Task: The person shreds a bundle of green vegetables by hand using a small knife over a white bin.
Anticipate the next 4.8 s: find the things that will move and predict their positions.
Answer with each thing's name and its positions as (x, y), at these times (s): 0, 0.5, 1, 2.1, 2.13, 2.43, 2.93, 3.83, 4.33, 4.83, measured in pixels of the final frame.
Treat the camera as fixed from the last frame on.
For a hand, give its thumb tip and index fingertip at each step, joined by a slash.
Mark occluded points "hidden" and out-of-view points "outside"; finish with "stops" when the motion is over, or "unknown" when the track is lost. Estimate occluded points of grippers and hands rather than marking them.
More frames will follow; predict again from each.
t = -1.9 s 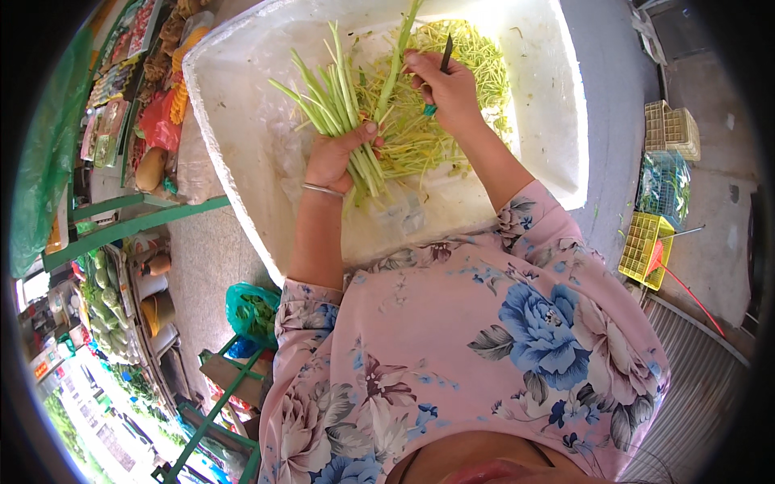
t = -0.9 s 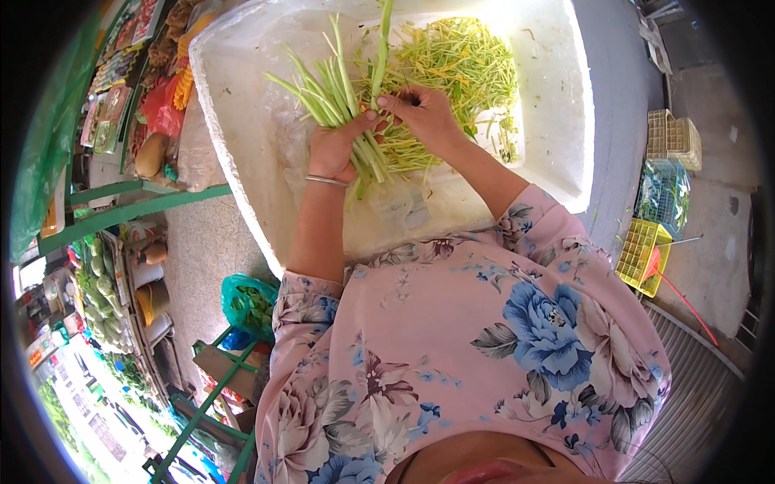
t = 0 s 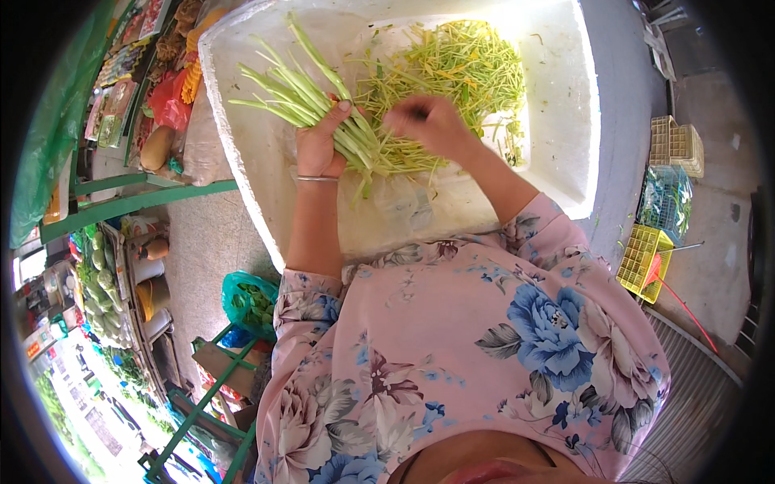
bundle of green vegetable stalks: (325, 116) (355, 117) (361, 116) (368, 120) (368, 120) (366, 123) (300, 119) (346, 121) (334, 115) (342, 114)
small knife with black blade and green handle: (417, 113) (403, 87) (432, 96) (473, 43) (476, 43) (451, 87) (409, 114) (424, 87) (403, 107) (394, 99)
left hand: (350, 105)/(336, 98) (387, 121)/(376, 105) (387, 121)/(381, 107) (387, 123)/(387, 115) (389, 124)/(388, 115) (389, 133)/(386, 115) (321, 109)/(318, 93) (368, 128)/(367, 110) (358, 113)/(349, 101) (368, 115)/(360, 100)
right hand: (385, 120)/(390, 120) (389, 91)/(387, 65) (421, 68)/(407, 58) (453, 49)/(446, 48) (459, 46)/(450, 45) (435, 58)/(419, 60) (392, 125)/(405, 128) (395, 74)/(397, 79) (373, 123)/(379, 125) (377, 102)/(372, 72)

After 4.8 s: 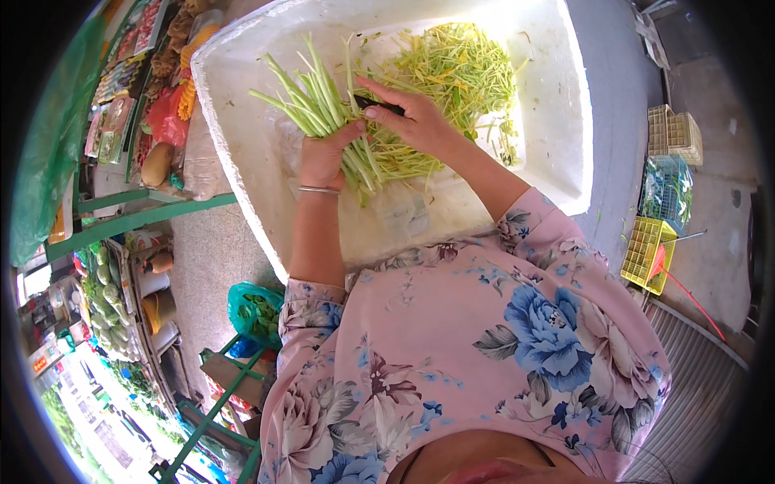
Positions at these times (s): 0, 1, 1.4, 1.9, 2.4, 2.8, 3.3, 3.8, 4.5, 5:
bundle of green vegetable stalks: (335, 125) (283, 133) (275, 138) (292, 132) (293, 131) (317, 132) (334, 125) (344, 127) (362, 131) (345, 132)
small knife with black blade and green handle: (385, 108) (418, 103) (376, 149) (423, 95) (423, 104) (399, 109) (405, 94) (411, 79) (438, 81) (445, 60)
left hand: (361, 125)/(352, 110) (302, 134)/(298, 115) (278, 132)/(276, 107) (298, 128)/(297, 110) (306, 128)/(304, 112) (340, 123)/(334, 115) (361, 121)/(350, 110) (367, 125)/(362, 112) (385, 138)/(380, 118) (368, 137)/(363, 120)
right hand: (369, 111)/(362, 82) (396, 114)/(404, 108) (375, 158)/(375, 148) (400, 90)/(395, 86) (392, 104)/(390, 100) (396, 110)/(383, 101) (383, 96)/(377, 84) (397, 79)/(394, 61) (427, 52)/(415, 46) (432, 51)/(430, 48)

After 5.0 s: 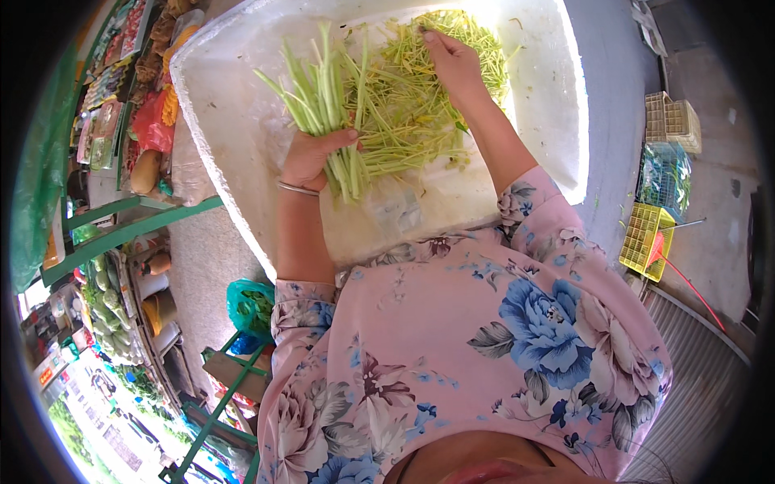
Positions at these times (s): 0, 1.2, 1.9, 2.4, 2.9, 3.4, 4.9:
bundle of green vegetable stalks: (331, 128) (316, 128) (325, 123) (296, 125) (280, 130) (313, 122) (334, 125)
small knife with black blade and green handle: (434, 48) (435, 68) (388, 107) (408, 80) (365, 204) (371, 111) (393, 93)
left hand: (354, 133)/(348, 115) (336, 124)/(333, 112) (345, 120)/(334, 104) (316, 110)/(310, 102) (292, 110)/(280, 105) (326, 111)/(330, 100) (360, 124)/(354, 108)
right hand: (419, 40)/(417, 36) (428, 74)/(421, 59) (363, 121)/(366, 119) (382, 85)/(399, 77) (355, 216)/(357, 205) (344, 122)/(347, 119) (377, 69)/(362, 56)

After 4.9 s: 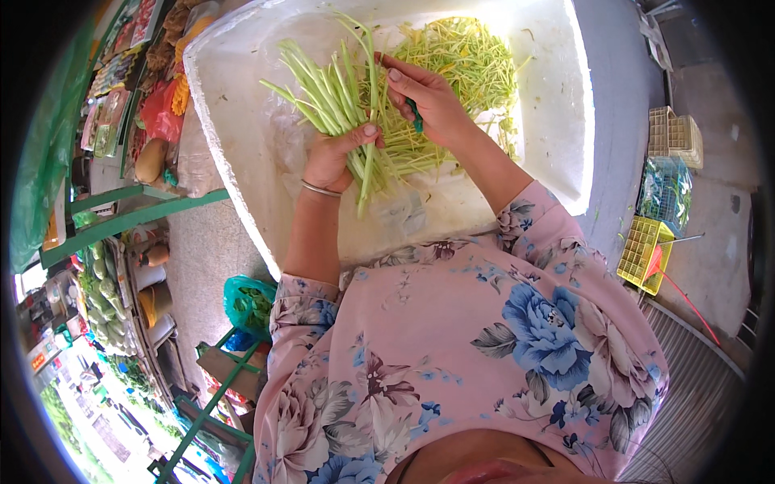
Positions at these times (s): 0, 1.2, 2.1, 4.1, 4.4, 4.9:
bundle of green vegetable stalks: (346, 125) (291, 128) (299, 126) (343, 127) (334, 118) (337, 121)
small knife with black blade and green handle: (406, 97) (398, 59) (422, 115) (420, 72) (397, 104) (395, 101)
left hand: (372, 126)/(367, 110) (300, 114)/(298, 102) (300, 117)/(309, 97) (366, 128)/(361, 112) (359, 119)/(352, 102) (359, 119)/(356, 104)
right hand: (392, 73)/(377, 58) (395, 73)/(394, 62) (381, 93)/(378, 103) (410, 72)/(402, 50) (368, 92)/(370, 87) (367, 96)/(367, 98)

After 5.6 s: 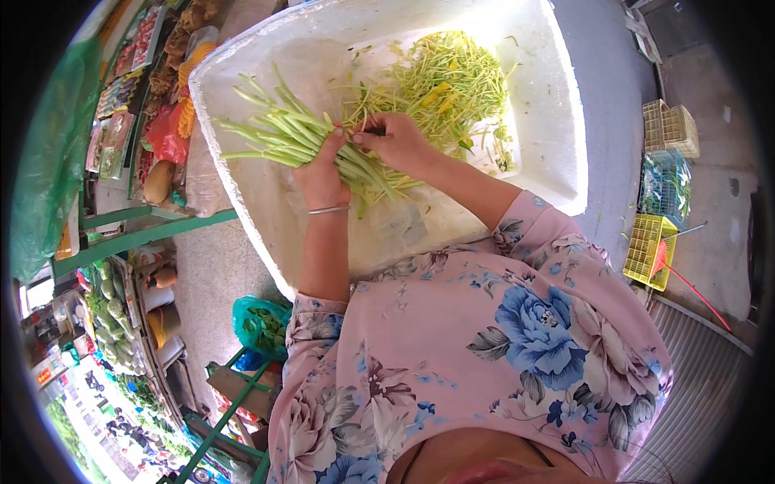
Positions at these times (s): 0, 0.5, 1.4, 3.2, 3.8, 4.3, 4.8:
bundle of green vegetable stalks: (317, 145) (329, 137) (338, 136) (341, 136) (350, 142) (294, 139) (276, 151)
small knife with black blade and green handle: (374, 129) (406, 101) (391, 128) (381, 104) (434, 76) (410, 123) (393, 158)
left hand: (333, 132)/(320, 124) (356, 140)/(350, 124) (356, 132)/(354, 117) (367, 133)/(351, 119) (371, 146)/(362, 130) (301, 133)/(298, 114) (282, 141)/(274, 108)
right hand: (355, 138)/(359, 139) (373, 102)/(370, 100) (372, 107)/(353, 106) (373, 102)/(373, 80) (423, 58)/(416, 54) (381, 114)/(380, 114) (404, 164)/(403, 158)

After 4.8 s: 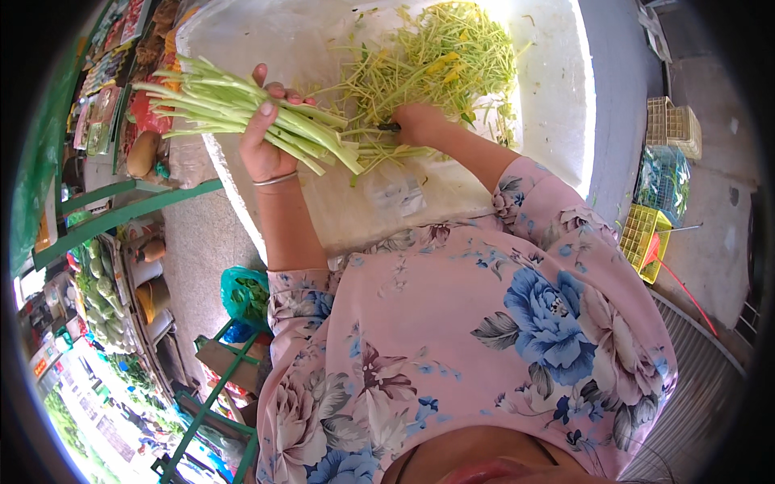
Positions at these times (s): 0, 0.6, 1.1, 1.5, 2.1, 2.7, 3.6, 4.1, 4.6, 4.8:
bundle of green vegetable stalks: (264, 116) (325, 105) (326, 103) (335, 96) (357, 86) (361, 80) (366, 78) (368, 78) (344, 97) (343, 101)
small knife with black blade and green handle: (390, 127) (415, 70) (422, 76) (398, 91) (415, 77) (424, 63) (420, 78) (428, 60) (390, 86) (388, 93)
left hand: (272, 105)/(264, 70) (352, 109)/(343, 80) (346, 108)/(352, 88) (349, 106)/(363, 85) (392, 100)/(382, 80) (393, 96)/(383, 71) (393, 97)/(384, 82) (392, 97)/(390, 84) (366, 103)/(371, 99) (362, 110)/(368, 104)
right hand: (401, 134)/(401, 128) (405, 81)/(403, 67) (408, 41)/(387, 43) (376, 70)/(357, 61) (387, 65)/(393, 66) (395, 49)/(393, 48) (393, 54)/(395, 57) (404, 64)/(404, 60) (384, 88)/(386, 74) (393, 78)/(394, 65)

